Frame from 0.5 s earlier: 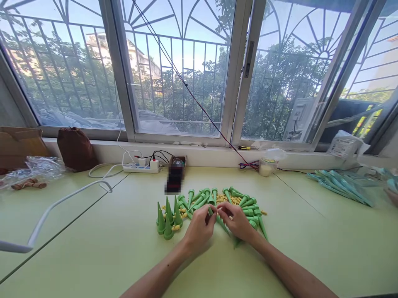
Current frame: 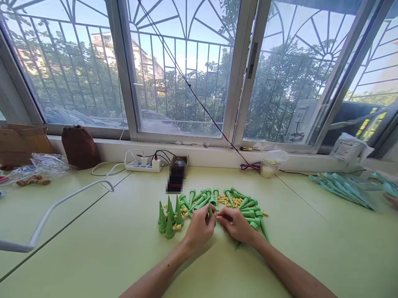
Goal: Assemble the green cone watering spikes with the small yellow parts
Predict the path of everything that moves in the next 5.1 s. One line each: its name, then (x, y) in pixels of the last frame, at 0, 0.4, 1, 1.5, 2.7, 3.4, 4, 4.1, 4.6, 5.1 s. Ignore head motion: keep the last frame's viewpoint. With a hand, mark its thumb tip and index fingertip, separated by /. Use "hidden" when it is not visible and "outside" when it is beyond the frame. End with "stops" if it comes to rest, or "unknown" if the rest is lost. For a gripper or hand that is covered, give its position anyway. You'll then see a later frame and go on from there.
left hand: (217, 213)/(217, 216) (217, 213)/(217, 217) (215, 208)/(215, 213) (214, 206)/(213, 211) (220, 213)/(217, 218) (215, 220)/(222, 213) (215, 205)/(213, 209) (215, 204)/(213, 207) (217, 205)/(214, 204) (218, 208)/(213, 204)
right hand: (218, 218)/(218, 223) (218, 216)/(226, 226) (216, 221)/(215, 216) (216, 220)/(216, 215) (217, 221)/(221, 225) (219, 215)/(222, 219) (220, 211)/(221, 212) stops

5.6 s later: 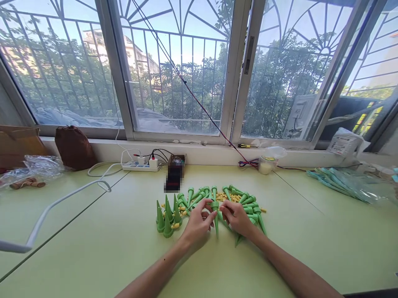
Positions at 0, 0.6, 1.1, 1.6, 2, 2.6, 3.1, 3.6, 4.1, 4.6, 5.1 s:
left hand: (219, 212)/(215, 204) (218, 214)/(216, 205) (219, 215)/(218, 207) (220, 214)/(218, 206) (221, 215)/(218, 206) (219, 218)/(220, 205) (215, 208)/(220, 203) (216, 206)/(219, 205) (217, 205)/(219, 208) (217, 205)/(218, 212) (218, 207)/(220, 211)

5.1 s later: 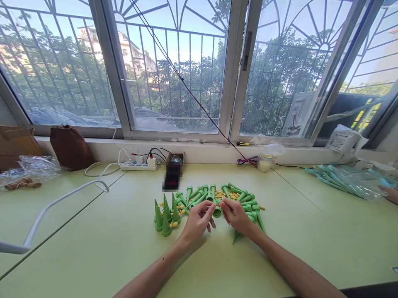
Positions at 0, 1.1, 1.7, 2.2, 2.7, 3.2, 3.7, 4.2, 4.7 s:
left hand: (217, 206)/(218, 209) (220, 212)/(217, 203) stops

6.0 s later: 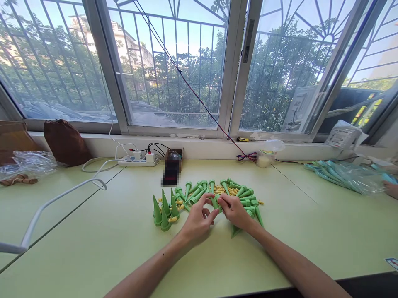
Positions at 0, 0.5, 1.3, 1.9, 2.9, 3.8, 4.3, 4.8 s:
left hand: (220, 208)/(216, 198) (220, 208)/(216, 198) (219, 209)/(212, 191) (218, 209)/(211, 190) (218, 209)/(213, 192) stops

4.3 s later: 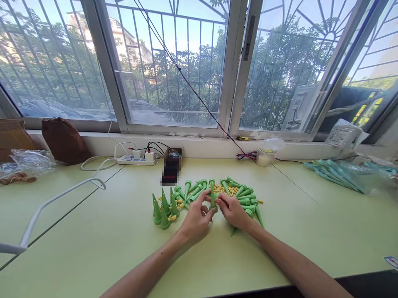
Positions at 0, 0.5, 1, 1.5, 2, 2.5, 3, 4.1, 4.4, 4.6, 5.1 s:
left hand: (216, 208)/(213, 192) (215, 208)/(214, 193) (215, 202)/(215, 195) (213, 196)/(214, 206) (213, 196)/(215, 206) (216, 198)/(218, 205) stops

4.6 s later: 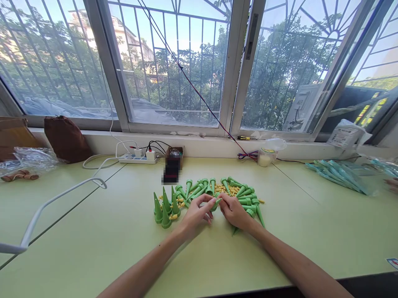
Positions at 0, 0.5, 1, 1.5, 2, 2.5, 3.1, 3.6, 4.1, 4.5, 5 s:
green cone watering spike: (215, 204) (216, 205) (217, 206) (218, 206) (219, 212) stops
left hand: (217, 199)/(216, 203) (217, 200)/(216, 203) (218, 200)/(217, 204) (220, 202)/(217, 205) (224, 210)/(219, 206) (222, 214)/(220, 204) (219, 204)/(214, 196) (222, 205)/(218, 202) (221, 207)/(219, 201) stops

